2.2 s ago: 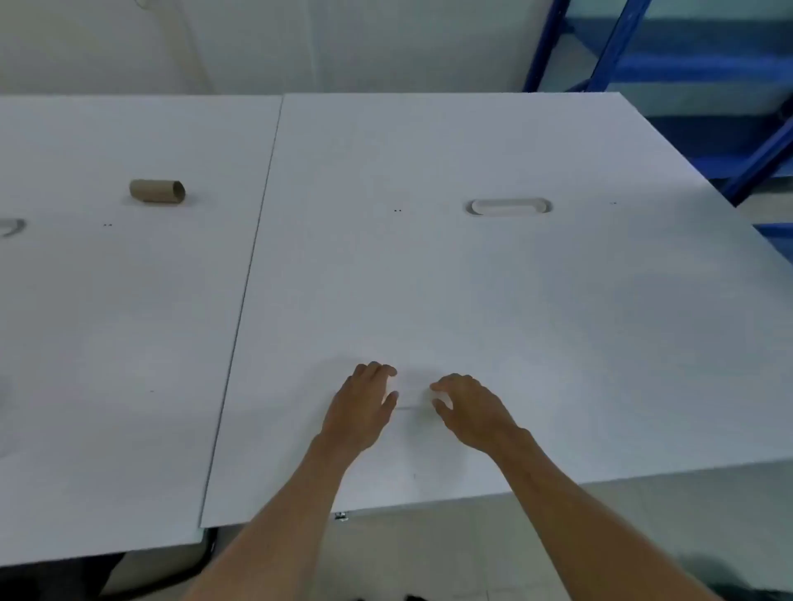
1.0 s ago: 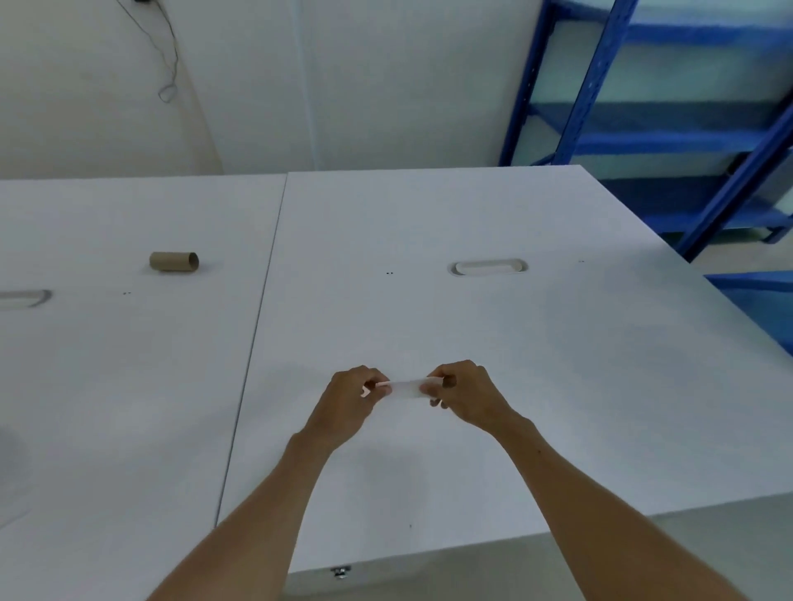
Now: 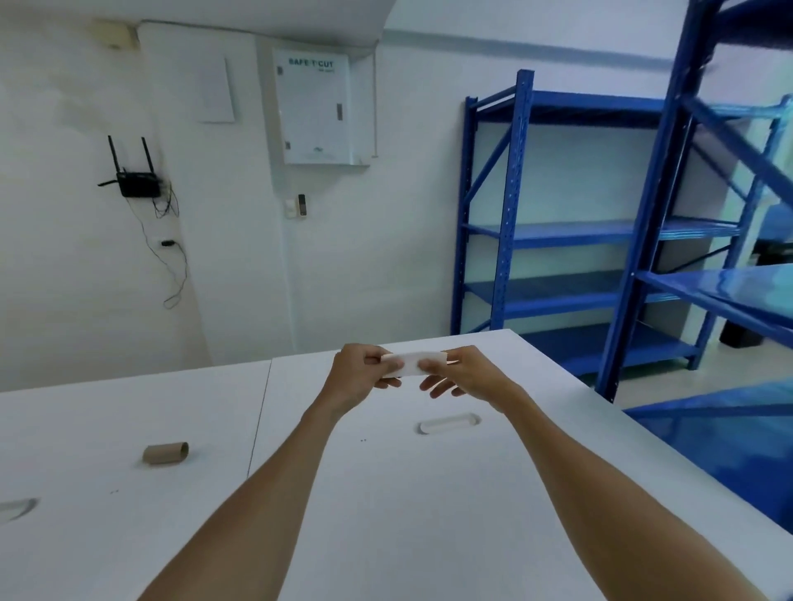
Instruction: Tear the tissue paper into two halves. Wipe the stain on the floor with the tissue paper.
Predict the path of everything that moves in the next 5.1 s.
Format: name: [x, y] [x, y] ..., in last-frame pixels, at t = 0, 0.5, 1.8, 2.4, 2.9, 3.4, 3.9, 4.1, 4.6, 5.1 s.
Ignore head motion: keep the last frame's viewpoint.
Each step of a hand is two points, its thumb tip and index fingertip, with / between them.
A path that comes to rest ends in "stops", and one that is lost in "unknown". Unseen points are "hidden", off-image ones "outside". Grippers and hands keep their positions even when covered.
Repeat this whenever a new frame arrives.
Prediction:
white tissue paper: [413, 363] [499, 372] hidden hidden outside outside outside outside outside outside
left hand: [402, 360]/[399, 364] [482, 362]/[481, 363] unknown
right hand: [421, 359]/[421, 371] [509, 371]/[508, 382] unknown

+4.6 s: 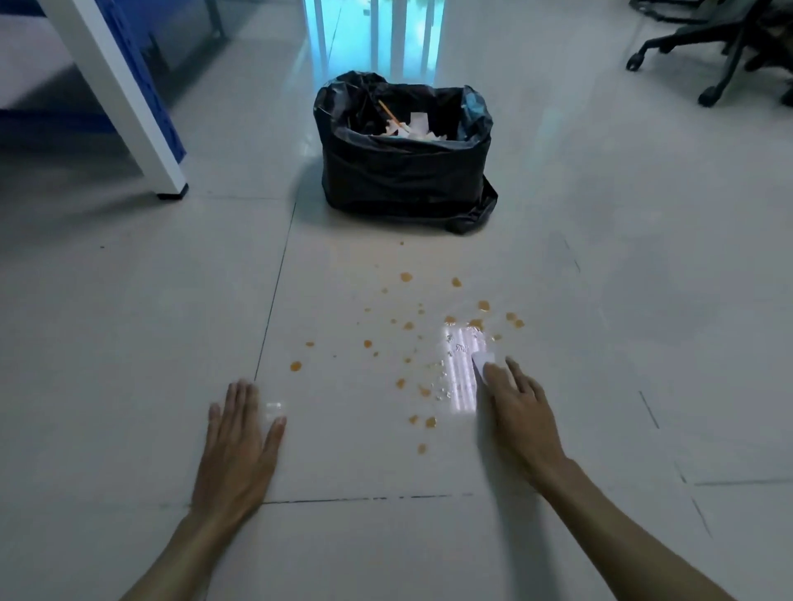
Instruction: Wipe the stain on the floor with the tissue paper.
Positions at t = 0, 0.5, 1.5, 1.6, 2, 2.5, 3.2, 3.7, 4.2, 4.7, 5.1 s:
white tissue paper: [482, 364] [409, 355] [427, 369] [379, 375] [405, 380] [422, 389] [465, 400] [367, 438] [511, 360] [364, 321] [327, 345]
left hand: [276, 420]/[246, 384] [274, 416]/[244, 380] [275, 420]/[247, 384] [276, 420]/[247, 384] [274, 417]/[248, 383] [277, 419]/[246, 383] [276, 424]/[245, 389] [271, 424]/[246, 386] [254, 382]/[234, 355] [256, 377]/[237, 347] [249, 378]/[236, 347]
right hand: [512, 403]/[491, 370] [422, 408]/[417, 373] [439, 424]/[433, 391] [396, 432]/[387, 395] [444, 430]/[420, 396] [446, 455]/[430, 409] [499, 458]/[476, 419] [418, 502]/[380, 455] [534, 410]/[518, 369] [372, 371]/[364, 333] [364, 391]/[339, 365]

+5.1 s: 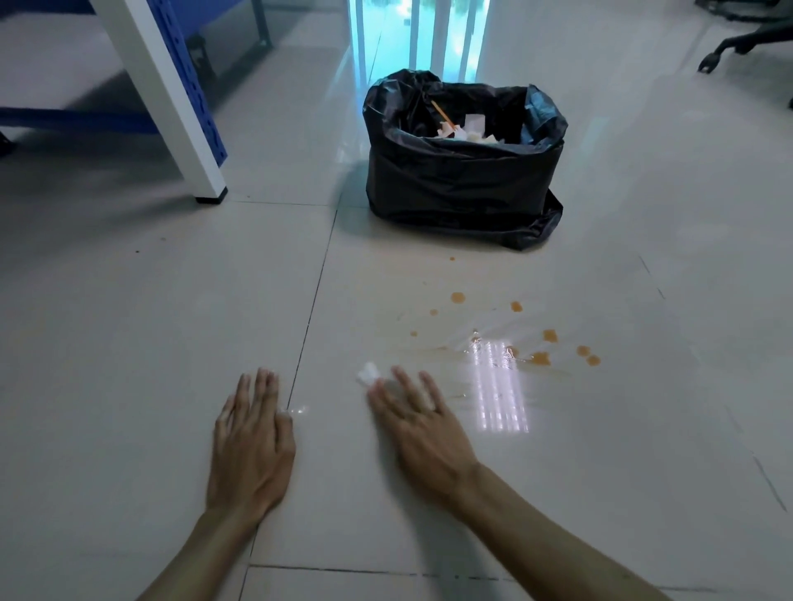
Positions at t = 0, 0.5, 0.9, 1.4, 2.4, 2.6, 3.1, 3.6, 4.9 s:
white tissue paper: [369, 374] [490, 345] [376, 374] [623, 352] [566, 337] [573, 335] [357, 338] [595, 344] [428, 262]
left hand: [281, 410]/[268, 371] [280, 412]/[267, 373] [285, 412]/[267, 373] [296, 406]/[272, 378] [323, 374]/[311, 342] [326, 373]/[313, 340] [320, 376]/[309, 340] [321, 376]/[309, 348] [358, 333]/[332, 306]
right hand: [412, 434]/[382, 398] [458, 381]/[485, 345] [368, 431]/[384, 379] [585, 377]/[624, 360] [528, 371]/[567, 343] [522, 360]/[567, 341] [334, 393]/[356, 356] [563, 373]/[595, 349] [382, 292]/[425, 270]

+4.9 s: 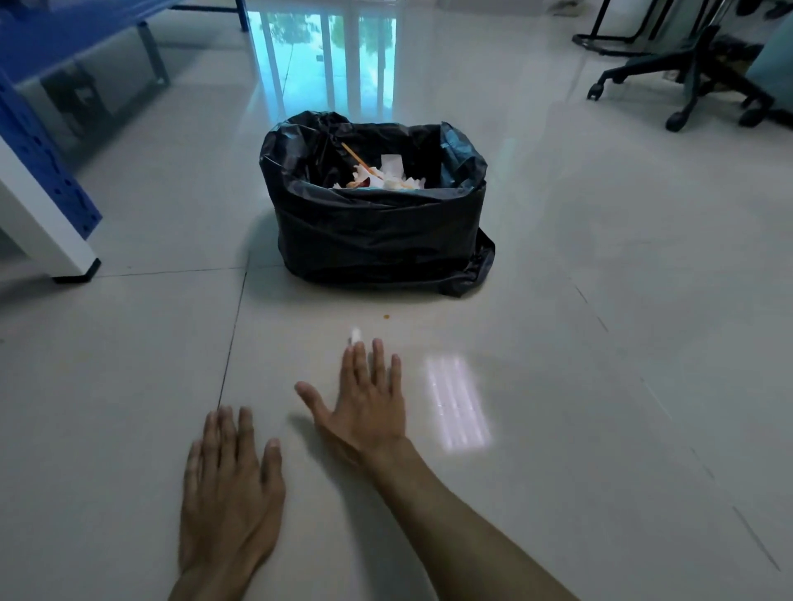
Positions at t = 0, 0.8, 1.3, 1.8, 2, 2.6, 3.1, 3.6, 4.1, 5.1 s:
white tissue paper: [354, 336] [421, 298] [362, 367] [329, 328] [277, 373] [405, 362] [477, 403] [336, 493] [520, 470] [466, 554]
left hand: [274, 446]/[240, 409] [267, 452]/[240, 421] [261, 456]/[236, 419] [258, 456]/[238, 420] [257, 455]/[239, 416] [259, 456]/[239, 414] [269, 544]/[248, 479] outside/[221, 551] outside/[229, 558] outside/[231, 556]
right hand: [301, 386]/[353, 341] [375, 329]/[418, 303] [344, 432]/[369, 388] [304, 376]/[332, 341] [282, 424]/[288, 378] [372, 418]/[405, 370] [486, 458]/[483, 412] outside/[338, 509] [529, 548]/[524, 481] outside/[457, 573]

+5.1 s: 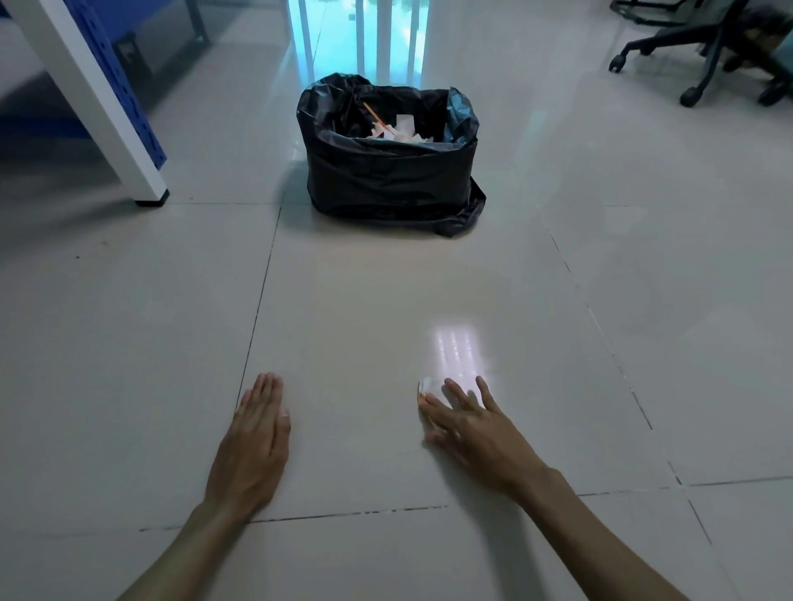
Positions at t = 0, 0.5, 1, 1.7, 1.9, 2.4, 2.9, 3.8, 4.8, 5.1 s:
white tissue paper: [429, 390] [421, 386] hidden hidden hidden hidden [266, 399] hidden hidden [316, 286]
left hand: [283, 411]/[274, 376] [291, 409]/[276, 376] [289, 408]/[278, 376] [264, 398]/[251, 370] [263, 398]/[249, 370] [260, 393]/[256, 369] [232, 374]/[254, 370] [289, 343]/[282, 335] [307, 317]/[288, 293] [301, 318]/[289, 292]
right hand: [436, 429]/[422, 403] [453, 394]/[430, 395] [431, 395]/[450, 363] [424, 396]/[429, 369] [497, 394]/[525, 371] [428, 406]/[441, 375] [254, 462]/[254, 415] [371, 353]/[388, 329] [475, 291]/[506, 281] [306, 320]/[313, 299]

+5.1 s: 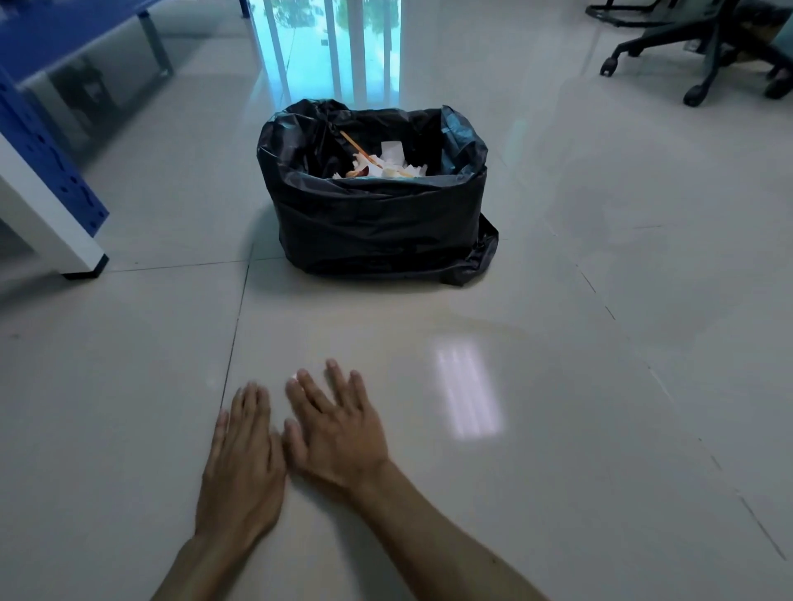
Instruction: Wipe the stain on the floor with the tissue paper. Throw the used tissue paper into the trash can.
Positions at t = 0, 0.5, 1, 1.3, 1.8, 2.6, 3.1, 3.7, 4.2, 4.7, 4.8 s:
trash can with black bag: [374, 192] [374, 192] [374, 192] [374, 192] [374, 192] [374, 192] [378, 192] [375, 252] [386, 320] stops
left hand: [275, 431]/[258, 389] [277, 431]/[260, 390] [275, 428]/[260, 383] [275, 432]/[257, 391] [284, 478]/[269, 430] [348, 253]/[336, 212] [360, 208]/[349, 170] [358, 287]/[343, 245] [366, 369]/[348, 307] [354, 391]/[343, 312] [356, 390]/[344, 312]
right hand: [283, 431]/[293, 393] [421, 336]/[454, 310] [428, 332]/[443, 303] [347, 422]/[360, 382] [422, 452]/[424, 421] [471, 461]/[436, 420] [450, 420]/[429, 411] [456, 437]/[431, 408] [479, 88]/[462, 53] [440, 347]/[444, 308] [431, 370]/[452, 303]

